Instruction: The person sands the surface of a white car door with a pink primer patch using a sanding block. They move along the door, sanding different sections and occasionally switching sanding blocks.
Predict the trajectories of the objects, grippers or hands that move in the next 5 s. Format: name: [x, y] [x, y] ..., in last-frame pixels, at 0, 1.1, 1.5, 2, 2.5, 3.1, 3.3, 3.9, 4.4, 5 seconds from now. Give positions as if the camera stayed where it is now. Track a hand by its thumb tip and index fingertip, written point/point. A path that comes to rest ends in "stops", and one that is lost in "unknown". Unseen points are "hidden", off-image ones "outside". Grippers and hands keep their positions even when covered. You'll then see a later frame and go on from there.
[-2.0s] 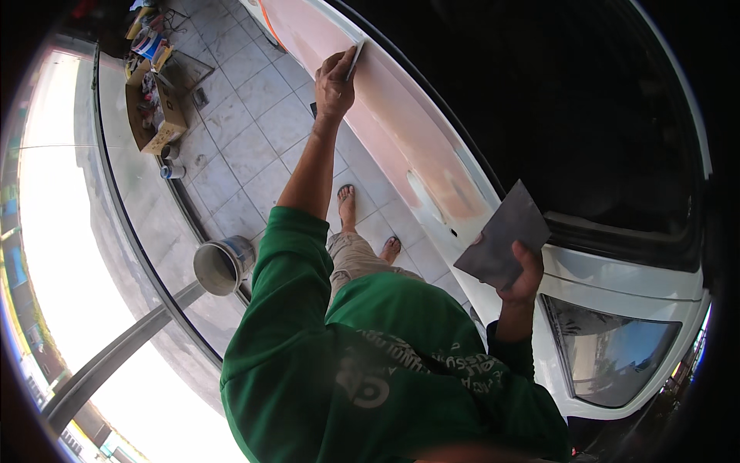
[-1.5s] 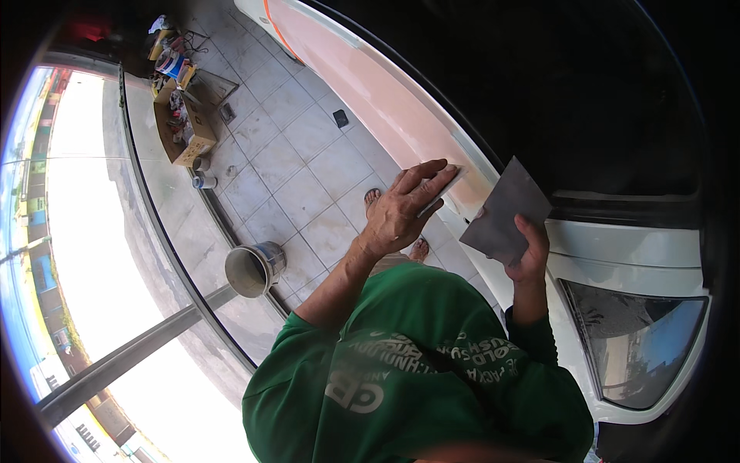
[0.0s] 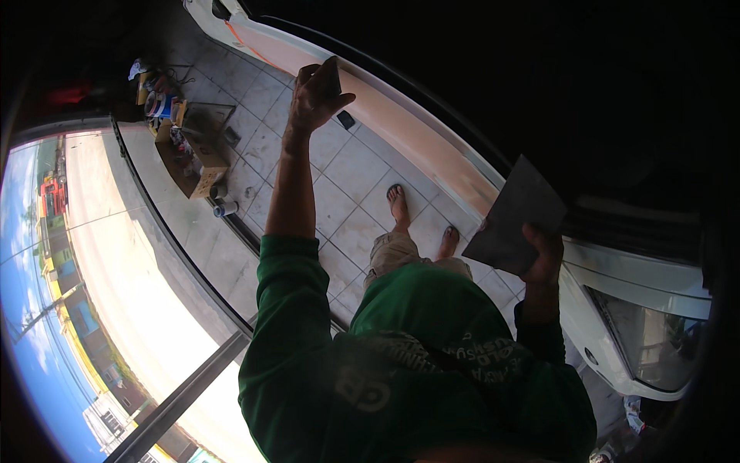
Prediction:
gray metal putty spreader: [330, 80] [415, 138] [459, 178] [470, 232] [329, 77] [420, 155] [464, 210] [430, 309] [311, 310] [225, 232]
gray metal putty spreader: [516, 218] [527, 227] [539, 235] [518, 219] [526, 217] [530, 234] [538, 248] [507, 265] [344, 262] [256, 232]
left hand: [348, 97]/[351, 73] [425, 154]/[420, 110] [464, 180]/[467, 151] [449, 247]/[476, 222] [330, 90]/[329, 71] [435, 176]/[452, 154] [466, 230]/[489, 213] [412, 314]/[430, 310] [316, 313]/[328, 312] [234, 244]/[231, 232]
right hand: [531, 228]/[525, 199] [541, 239]/[532, 203] [552, 247]/[545, 213] [534, 227]/[518, 204] [542, 224]/[527, 198] [548, 241]/[536, 211] [553, 255]/[541, 224] [512, 279]/[509, 255] [351, 260]/[347, 241] [254, 236]/[254, 221]

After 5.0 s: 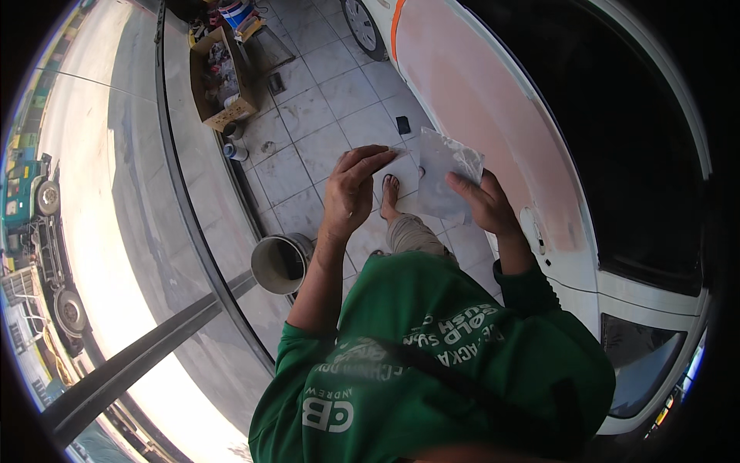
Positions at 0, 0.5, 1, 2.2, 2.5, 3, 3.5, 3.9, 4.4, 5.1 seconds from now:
gray metal putty spreader: [379, 156] [368, 82] [395, 33] [405, 38] [412, 33] [403, 29] [405, 35] [402, 39] [407, 31] [400, 42]
gray metal putty spreader: [450, 176] outside hidden outside outside hidden hidden hidden outside outside
left hand: [380, 176]/[397, 160] [367, 80]/[369, 77] [400, 37]/[397, 32] [405, 35]/[407, 33] [410, 29]/[410, 28] [404, 25]/[406, 24] [406, 30]/[408, 30] [402, 34]/[404, 36] [401, 29]/[404, 29] [398, 39]/[400, 38]
right hand: [453, 180]/[449, 164] outside unknown

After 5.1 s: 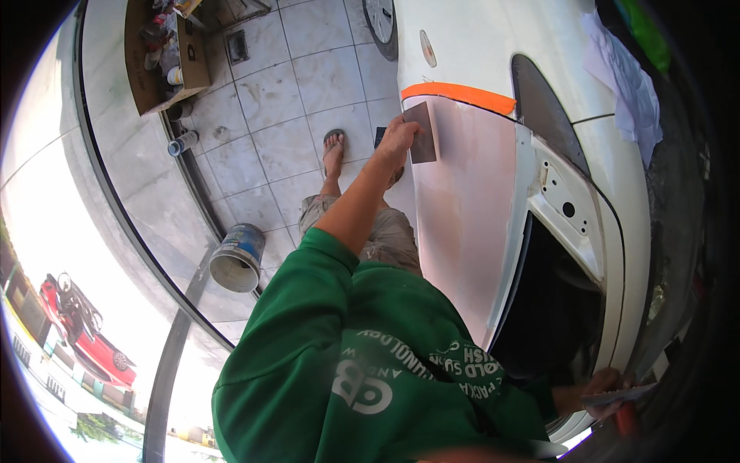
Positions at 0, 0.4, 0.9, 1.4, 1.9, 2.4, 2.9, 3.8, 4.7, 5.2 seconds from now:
gray metal putty spreader: [420, 132] [438, 137] [449, 137] [433, 132] [345, 141] [385, 334] [292, 388] [213, 384] [212, 407] [229, 422]
gray metal putty spreader: [619, 395] [618, 397] [617, 397] [608, 398] [594, 363] [398, 360] [267, 391] [260, 414] [249, 447] [231, 423]
left hand: [419, 129]/[424, 119] [442, 138]/[450, 123] [450, 153]/[449, 127] [434, 120]/[432, 119] [354, 135]/[353, 124] [354, 322]/[375, 340] [294, 380]/[297, 397] [210, 380]/[216, 386] [208, 401]/[215, 415] [224, 412]/[230, 430]
right hand: [618, 408]/[640, 382] [612, 410]/[638, 386] [614, 409]/[641, 386] [610, 401]/[625, 382] [584, 375]/[607, 361] [402, 372]/[419, 349] [274, 404]/[288, 389] [258, 422]/[271, 411] [236, 451]/[273, 456] [220, 427]/[264, 430]

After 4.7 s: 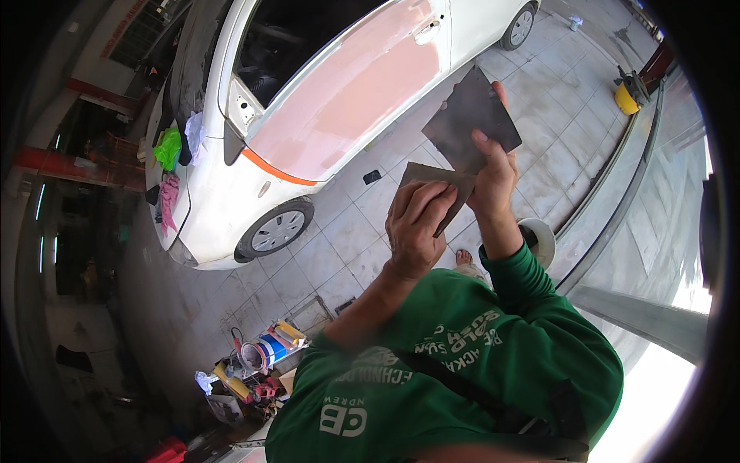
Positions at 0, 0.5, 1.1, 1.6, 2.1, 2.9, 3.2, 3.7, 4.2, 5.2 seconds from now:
gray metal putty spreader: [437, 194] [380, 169] [444, 216] [383, 196] [416, 228] [330, 193] [345, 203] [395, 268] [313, 212] [371, 248]
gray metal putty spreader: [471, 123] [425, 163] [436, 127] [418, 202] [417, 151] [390, 193] [397, 191] [382, 228] [379, 221] [380, 210]
left hand: [441, 204]/[452, 188] [390, 179]/[395, 162] [453, 248]/[456, 232] [369, 204]/[374, 192] [393, 233]/[403, 225] [349, 205]/[343, 190] [364, 210]/[358, 193] [395, 258]/[394, 226] [287, 225]/[312, 187] [350, 237]/[372, 203]
right hand: [482, 135]/[486, 83] [427, 174]/[410, 127] [422, 123]/[387, 129] [395, 182]/[386, 199] [421, 135]/[417, 140] [388, 189]/[383, 184] [391, 187]/[386, 184] [382, 233]/[376, 225] [379, 218]/[372, 211] [378, 198]/[371, 197]

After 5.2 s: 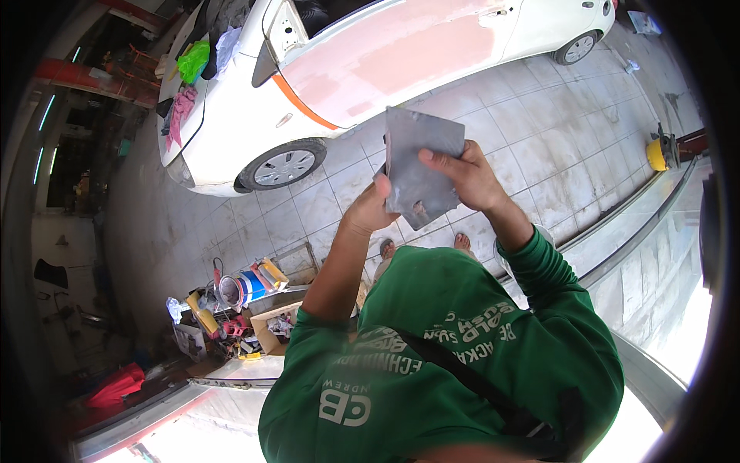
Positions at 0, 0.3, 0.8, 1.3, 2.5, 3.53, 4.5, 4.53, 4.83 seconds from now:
gray metal putty spreader: [402, 199] [394, 175] [361, 149] [378, 169] [322, 157] [318, 116] [334, 147] [328, 140] [263, 112]
gray metal putty spreader: [424, 162] [457, 101] [447, 187] [425, 139] [331, 151] [324, 122] [343, 112] [334, 115] [307, 129]
left hand: [388, 181]/[411, 155] [393, 180]/[391, 161] [366, 159]/[372, 147] [369, 187]/[369, 178] [339, 169]/[340, 167] [329, 126]/[333, 123] [338, 149]/[337, 142] [337, 144]/[335, 137] [253, 107]/[272, 106]
right hand: [428, 149]/[416, 146] [463, 100]/[455, 95] [451, 171]/[441, 167] [425, 132]/[416, 130] [327, 128]/[329, 103] [324, 112]/[333, 102] [356, 92]/[335, 100] [347, 94]/[330, 103] [305, 121]/[308, 106]

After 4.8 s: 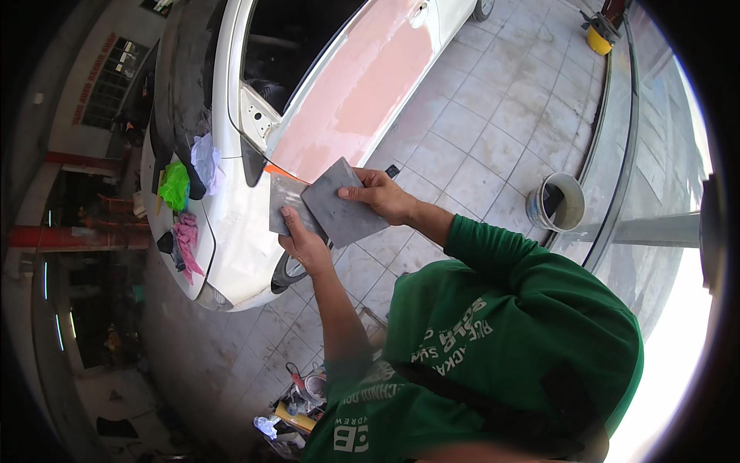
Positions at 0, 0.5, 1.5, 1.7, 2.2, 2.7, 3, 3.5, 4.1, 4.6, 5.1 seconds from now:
gray metal putty spreader: [291, 206] [303, 195] [297, 231] [293, 225] [308, 227] [338, 239] [336, 243] hidden hidden hidden hidden
gray metal putty spreader: [345, 204] [355, 241] [370, 193] [358, 210] [363, 200] [370, 210] [368, 214] [356, 241] [342, 220] [340, 216] [330, 220]
left hand: [281, 205]/[295, 196] [310, 196]/[308, 196] [286, 241]/[289, 225] [289, 236]/[297, 213] [329, 228]/[315, 217] [362, 241]/[352, 223] [365, 249]/[357, 226] [355, 262]/[347, 224] [252, 305]/[244, 217] [311, 307]/[269, 234] [230, 296]/[229, 218]
right hand: [341, 196]/[330, 180] [333, 235]/[327, 229] [373, 178]/[367, 185] [359, 205]/[355, 205] [361, 204]/[357, 203] [367, 209]/[363, 206] [369, 217]/[361, 215] [363, 246]/[358, 242] [344, 213]/[336, 213] [343, 213]/[330, 212] [334, 213]/[322, 218]

